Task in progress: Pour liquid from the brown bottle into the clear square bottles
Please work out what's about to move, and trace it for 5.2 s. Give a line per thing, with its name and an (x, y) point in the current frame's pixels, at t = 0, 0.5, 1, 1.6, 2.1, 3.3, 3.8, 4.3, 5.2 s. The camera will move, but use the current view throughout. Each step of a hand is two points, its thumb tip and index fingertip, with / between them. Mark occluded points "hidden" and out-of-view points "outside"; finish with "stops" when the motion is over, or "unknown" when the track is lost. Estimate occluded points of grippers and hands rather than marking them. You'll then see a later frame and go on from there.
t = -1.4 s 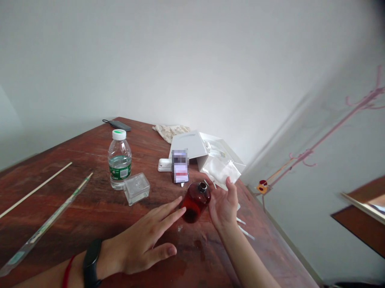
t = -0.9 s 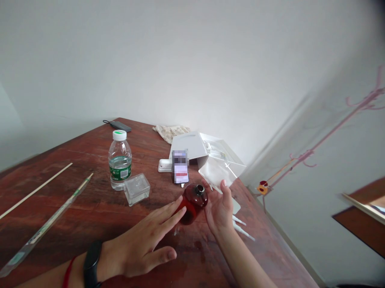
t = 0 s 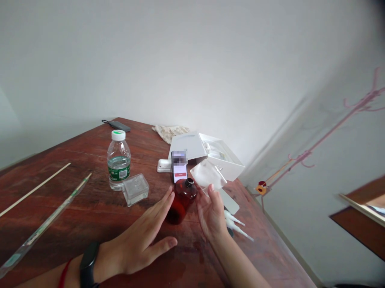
brown bottle with white label: (182, 200) (173, 200) (166, 201) (167, 205) (169, 206) (153, 184) (153, 185) (157, 188) (167, 203)
clear square glass bottle: (208, 176) (203, 178) (199, 182) (210, 174) (209, 174) (208, 176) stops
left hand: (172, 241)/(172, 196) (171, 224)/(165, 184) (171, 218)/(162, 181) (169, 222)/(166, 186) (170, 224)/(171, 188) (159, 190)/(150, 167) (160, 191)/(152, 168) (162, 195)/(154, 172) (171, 218)/(169, 190)
right hand: (209, 183)/(205, 175) (206, 187)/(203, 173) (206, 192)/(198, 174) (223, 180)/(211, 170) (221, 178)/(211, 171) (220, 178)/(209, 172) (219, 179)/(209, 171) (219, 178)/(208, 172) (216, 179)/(208, 171)

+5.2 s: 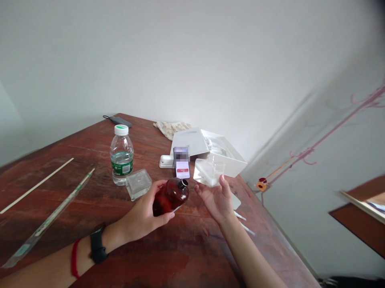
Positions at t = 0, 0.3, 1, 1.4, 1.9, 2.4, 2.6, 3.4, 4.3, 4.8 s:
clear square glass bottle: (208, 172) (207, 172) (210, 172) (212, 176) (211, 177) (207, 176) (206, 176) (203, 178) (203, 175) (208, 177)
right hand: (219, 174)/(211, 167) (218, 174)/(210, 168) (221, 170)/(207, 168) (220, 171)/(205, 168) (224, 171)/(206, 168) (220, 169)/(204, 167) (220, 170)/(203, 167) (214, 172)/(200, 171) (217, 171)/(200, 171) (218, 174)/(204, 175)

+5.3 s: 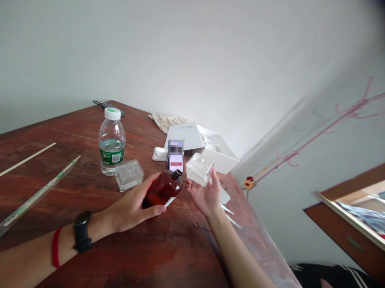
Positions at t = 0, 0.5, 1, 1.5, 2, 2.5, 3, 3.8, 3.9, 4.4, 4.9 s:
left hand: (166, 207)/(168, 175) (166, 207)/(168, 175) (166, 208)/(168, 175) (166, 207)/(168, 175) (166, 208)/(168, 175) (167, 210)/(168, 175) (166, 212)/(167, 176) stops
right hand: (210, 167)/(197, 165) (209, 168)/(196, 164) (209, 169)/(196, 165) (210, 170)/(194, 166) (204, 173)/(193, 165) (205, 176)/(195, 164) (205, 179)/(199, 161) (208, 182)/(203, 162) stops

